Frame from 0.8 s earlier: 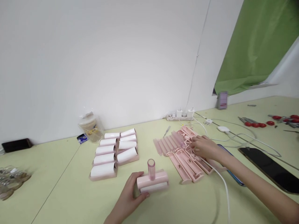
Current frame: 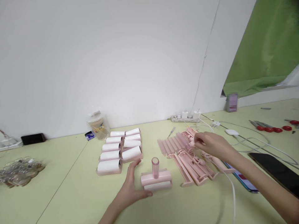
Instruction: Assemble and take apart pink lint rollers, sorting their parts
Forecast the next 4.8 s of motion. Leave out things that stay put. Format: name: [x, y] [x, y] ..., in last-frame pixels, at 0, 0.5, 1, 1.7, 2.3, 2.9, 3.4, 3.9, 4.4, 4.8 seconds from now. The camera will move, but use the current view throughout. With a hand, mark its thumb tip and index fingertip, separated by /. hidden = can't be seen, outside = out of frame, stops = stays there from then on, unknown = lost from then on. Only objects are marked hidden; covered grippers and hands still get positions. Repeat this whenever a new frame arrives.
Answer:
pink lint roller: [156, 179] [159, 179] [160, 179] [159, 180] [160, 182] [161, 182] [161, 183] [150, 149] [151, 127] [152, 127]
pink handle cap with loop: [193, 142] [151, 155] [150, 152] [156, 155] [155, 155] [155, 156] [155, 158] [153, 121] [151, 111] [151, 110]
white adhesive roll: [131, 153] [131, 153] [131, 153] [131, 153] [131, 153] [131, 153] [131, 153] [131, 153] [135, 152] [154, 164]
translucent pink roller cover: [133, 158] [133, 158] [133, 158] [133, 158] [133, 158] [133, 158] [133, 158] [133, 158] [137, 158] [156, 169]
left hand: [149, 191]/[140, 160] [164, 162]/[161, 172] [143, 150]/[163, 171] [143, 150]/[163, 169] [148, 155]/[162, 170] [157, 153]/[155, 162] [149, 154]/[156, 168] [130, 136]/[135, 131] [133, 158]/[135, 151] [147, 170]/[150, 158]
right hand: [197, 143]/[197, 147] [155, 156]/[150, 157] [150, 157]/[147, 157] [153, 158]/[153, 161] [154, 158]/[154, 163] [155, 160]/[150, 161] [152, 165]/[149, 159] [151, 123]/[148, 125] [147, 113]/[147, 110] [159, 160]/[152, 150]

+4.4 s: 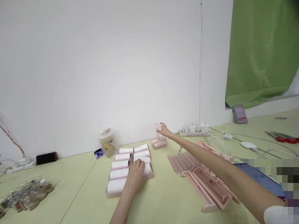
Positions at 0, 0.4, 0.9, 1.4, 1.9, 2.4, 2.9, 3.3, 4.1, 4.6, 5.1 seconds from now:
white adhesive roll: [146, 169] [167, 181] [172, 165] [186, 200] [186, 200] [186, 200] [186, 193] [186, 194] [177, 192] [183, 194] [166, 194]
translucent pink roller cover: [148, 176] [170, 190] [162, 185] [151, 177] [158, 163] [163, 177] stops
round pink end cap: hidden hidden hidden hidden [178, 170] [192, 174] [190, 198] [187, 209] [165, 188] [173, 191] hidden
round pink end cap: hidden hidden hidden hidden [178, 175] [200, 180] [204, 202] [199, 200] [194, 215] outside [166, 222]
left hand: [144, 177]/[146, 168] [161, 192]/[162, 177] [156, 191]/[155, 174] [147, 165]/[145, 159] [154, 147]/[149, 156] [164, 192]/[157, 171] [190, 218]/[178, 196] outside/[178, 193] [166, 188]/[171, 191] [172, 191]/[182, 199] [157, 181]/[164, 188]
right hand: [155, 128]/[154, 125] [172, 177]/[163, 165] [175, 169]/[171, 163] [173, 172]/[168, 169] [175, 164]/[175, 168] [192, 173]/[185, 167] [189, 191]/[188, 192] [182, 197]/[184, 194] [190, 219]/[186, 222] outside/[173, 203] [192, 193]/[194, 191]

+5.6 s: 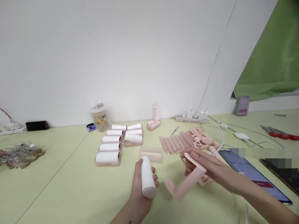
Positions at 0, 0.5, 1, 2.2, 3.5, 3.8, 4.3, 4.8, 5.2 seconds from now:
white adhesive roll: [148, 177] [150, 181] [154, 184] [164, 197] [158, 153] [156, 167] [156, 172] [157, 173] [160, 176]
translucent pink roller cover: [151, 154] [151, 154] [151, 154] [151, 154] [156, 164] [157, 173] [157, 176] [158, 177] [161, 180]
round pink end cap: [149, 192] [154, 198] [157, 208] hidden hidden hidden hidden hidden hidden
pink roller frame: [188, 182] [166, 193] [167, 192] [173, 204] [160, 145] [157, 159] [156, 165] [157, 165] [160, 168]
translucent pink handle tube: [164, 145] [164, 145] [164, 145] [164, 145] [164, 145] [164, 145] [164, 145] [159, 143] [156, 141]
left hand: [143, 158]/[149, 164] [146, 160]/[156, 174] [149, 160]/[165, 174] outside/[168, 190] [152, 167]/[144, 148] [154, 176]/[143, 152] [153, 178]/[144, 153] [152, 179]/[147, 154] [155, 184]/[151, 157]
right hand: [189, 157]/[181, 160] [156, 156]/[152, 162] [157, 155]/[153, 161] [182, 199]/[173, 200] [165, 153]/[162, 142] [161, 164]/[157, 155] [162, 170]/[158, 163] [158, 147]/[160, 143] [156, 144]/[155, 136]

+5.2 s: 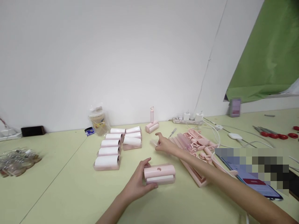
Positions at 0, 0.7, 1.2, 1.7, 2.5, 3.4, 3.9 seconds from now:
white adhesive roll: [160, 179] [161, 180] [161, 180] [161, 181] [167, 182] [167, 184] [169, 181]
translucent pink roller cover: [161, 182] [162, 183] [162, 183] [162, 184] [168, 186] [167, 188] [169, 184]
pink roller frame: [159, 170] [160, 173] [161, 173] [158, 174] [162, 175] [168, 176] [170, 173]
translucent pink handle tube: [155, 144] [163, 158] [164, 158] [165, 159] [162, 166] [164, 168] [165, 166]
pink handle cap with loop: hidden hidden hidden hidden [204, 157] [163, 154] [165, 151]
left hand: [155, 187]/[151, 160] [157, 187]/[153, 162] [157, 186]/[154, 168] [158, 187]/[153, 173] [162, 185]/[151, 148] [153, 149]/[169, 166] [159, 151]/[166, 164]
right hand: [155, 146]/[154, 138] [166, 166]/[160, 158] [166, 166]/[164, 158] [160, 165]/[168, 161] [206, 158]/[204, 158] [163, 156]/[160, 158] [161, 156]/[159, 155]

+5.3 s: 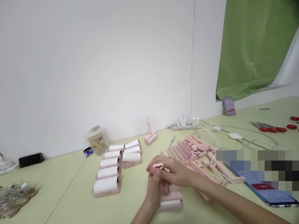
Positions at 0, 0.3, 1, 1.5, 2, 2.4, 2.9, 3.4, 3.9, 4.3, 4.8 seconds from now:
pink lint roller: [150, 137] [150, 137] [150, 137] [150, 137] [150, 137] [150, 137] [150, 137] [150, 137] [151, 134] [151, 133] [150, 131]
white adhesive roll: [171, 204] [170, 202] [168, 202] [169, 203] [166, 210] [167, 206] [167, 211] [166, 209] [165, 172] [160, 135] [152, 135]
translucent pink roller cover: [171, 209] [170, 206] [169, 206] [169, 206] [167, 215] [167, 211] [166, 216] [168, 213] [166, 176] [161, 138] [152, 137]
pink roller frame: [171, 194] [171, 193] [168, 196] [167, 196] [167, 199] [167, 196] [167, 201] [159, 202] [161, 163] [159, 132] [152, 132]
translucent pink handle tube: [164, 187] [164, 185] hidden hidden hidden hidden hidden [160, 188] [165, 147] [159, 123] [151, 124]
pink handle cap with loop: [158, 166] [156, 160] [149, 166] [151, 167] [144, 181] [147, 176] [144, 179] [155, 174] [167, 129] [158, 113] [150, 116]
left hand: [157, 168]/[165, 180] [159, 165]/[163, 180] [160, 166]/[161, 173] [159, 169]/[162, 178] [151, 169]/[164, 186] [158, 164]/[162, 182] [159, 165]/[162, 184] [153, 167]/[169, 189] [153, 135]/[151, 132] [149, 132]/[148, 131] [150, 127]/[150, 127]
right hand: [154, 170]/[148, 175] [155, 168]/[147, 174] [155, 173]/[147, 178] [154, 175]/[150, 181] [149, 174]/[142, 179] [154, 177]/[143, 179] [155, 178]/[150, 177] [173, 210]/[162, 172] [171, 175]/[164, 162] [164, 139]/[160, 132] [155, 134]/[155, 131]

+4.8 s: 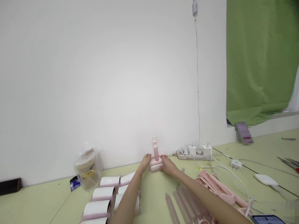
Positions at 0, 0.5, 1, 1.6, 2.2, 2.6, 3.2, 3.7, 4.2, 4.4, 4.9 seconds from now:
white adhesive roll: hidden hidden [126, 207] outside outside outside outside outside outside outside outside
translucent pink roller cover: hidden hidden [126, 221] outside outside outside outside stops
left hand: [154, 155]/[154, 154] [153, 150]/[151, 148] outside/[133, 219] outside [161, 213]/[142, 191] outside outside outside outside outside outside
right hand: [159, 164]/[160, 159] [162, 162]/[162, 157] [133, 209]/[132, 199] outside outside outside outside outside outside outside outside

